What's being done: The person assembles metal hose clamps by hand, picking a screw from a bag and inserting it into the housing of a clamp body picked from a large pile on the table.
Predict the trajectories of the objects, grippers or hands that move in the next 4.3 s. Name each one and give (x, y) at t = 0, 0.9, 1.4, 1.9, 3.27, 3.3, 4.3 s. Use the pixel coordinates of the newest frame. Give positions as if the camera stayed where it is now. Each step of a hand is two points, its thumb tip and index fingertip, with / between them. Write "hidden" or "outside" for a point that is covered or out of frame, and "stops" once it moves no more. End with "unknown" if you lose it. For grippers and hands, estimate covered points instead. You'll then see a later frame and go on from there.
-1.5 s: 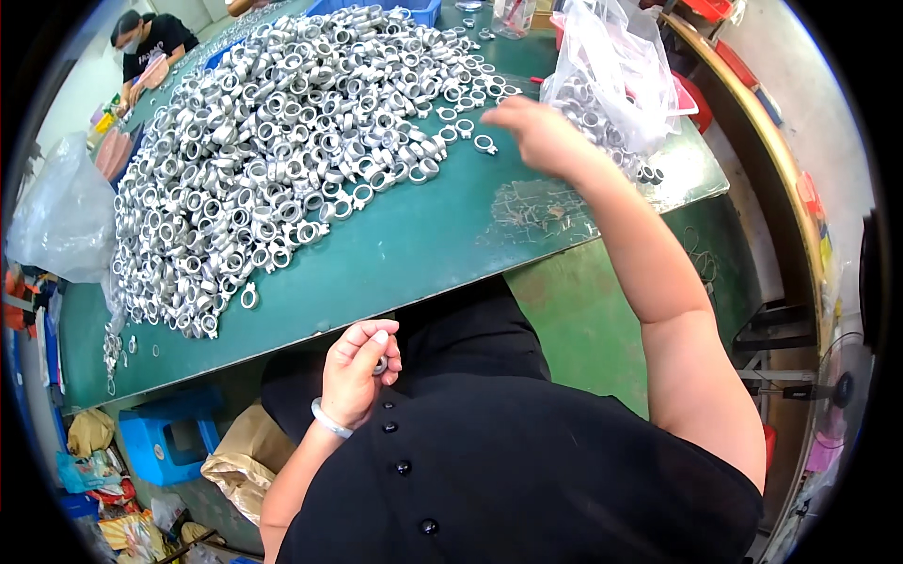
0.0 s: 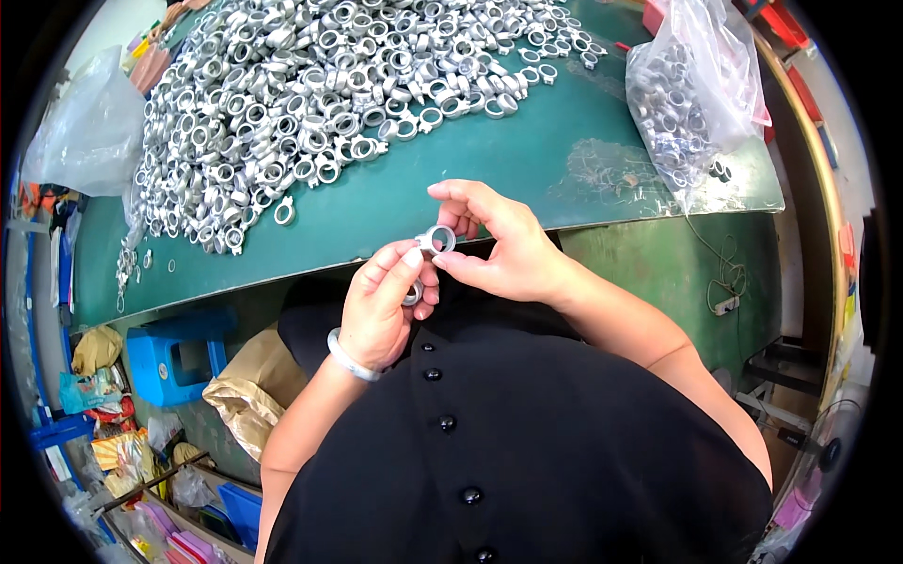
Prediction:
silver metal ring clamp: (439, 241) (439, 239) (446, 233) (467, 235) (433, 284) (438, 284) (436, 291)
silver metal ring clamp: (505, 103) (505, 103) (505, 103) (505, 103) (505, 103) (505, 103) (486, 172)
left hand: (412, 252)/(431, 246) (418, 258)/(431, 247) (417, 258)/(433, 254) (417, 258)/(433, 257) (406, 249)/(447, 268) (407, 251)/(446, 271) (429, 275)/(442, 262)
right hand: (446, 256)/(435, 192) (453, 255)/(441, 201) (465, 238)/(438, 211) (491, 219)/(442, 221) (450, 230)/(434, 210) (457, 194)/(449, 173) (488, 195)/(498, 127)

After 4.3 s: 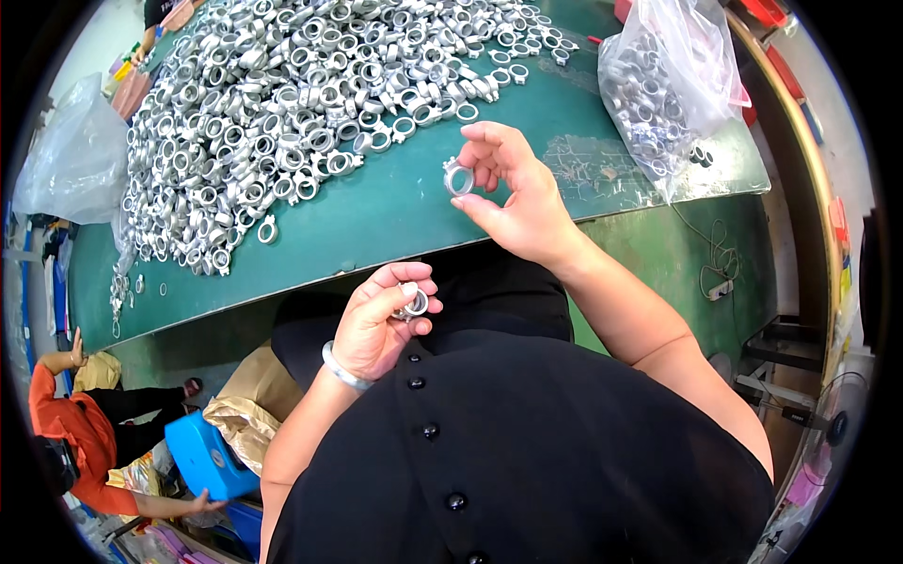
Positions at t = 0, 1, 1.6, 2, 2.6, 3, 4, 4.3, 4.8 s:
silver metal ring clamp: (405, 307) hidden (404, 311) (404, 311) (403, 311) (385, 317) hidden hidden hidden
silver metal ring clamp: (415, 300) hidden (410, 305) (410, 306) (409, 306) (390, 313) hidden hidden hidden
silver metal ring clamp: (459, 178) (454, 210) (470, 174) (474, 172) (488, 163) outside hidden hidden hidden
right hand: (463, 201)/(468, 132) (457, 229)/(454, 168) (493, 166)/(465, 170) (501, 163)/(466, 169) (512, 155)/(479, 160) (732, 7)/outside (379, 156)/(370, 129) (379, 157)/(369, 133) (395, 169)/(369, 114)

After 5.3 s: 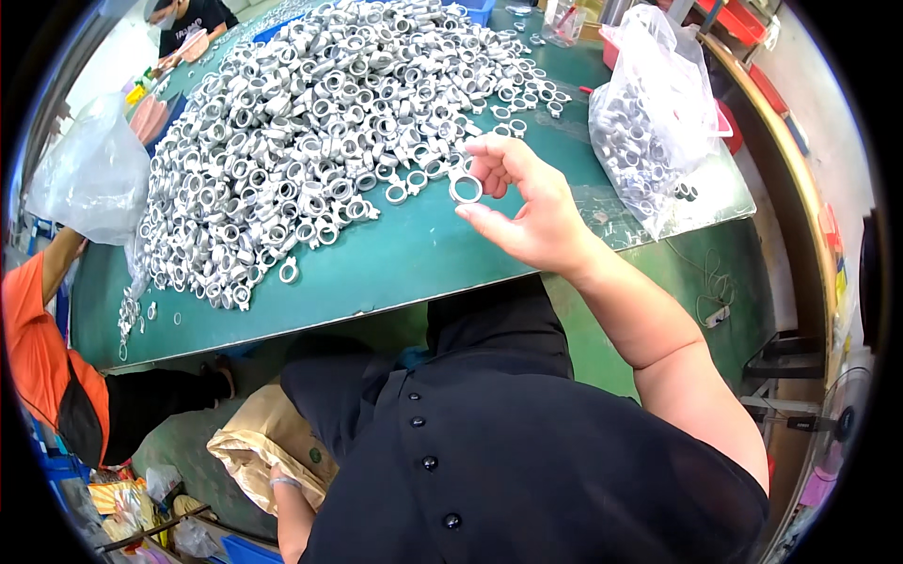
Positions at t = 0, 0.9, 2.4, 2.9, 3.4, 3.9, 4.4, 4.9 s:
silver metal ring clamp: (466, 188) (403, 285) (404, 291) (407, 288) (407, 286) (405, 288) (399, 290) (403, 297)
left hand: (275, 452)/(283, 448) (310, 333)/(320, 316) (392, 298)/(409, 287) (401, 303)/(409, 287) (407, 305)/(408, 289) (395, 299)/(402, 293) (407, 305)/(374, 268) (412, 311)/(361, 261)
right hand: (470, 210)/(469, 149) (416, 303)/(399, 244) (418, 299)/(405, 268) (419, 298)/(412, 259) (416, 301)/(414, 251) (416, 302)/(412, 250) (422, 305)/(411, 255) (428, 295)/(411, 253)

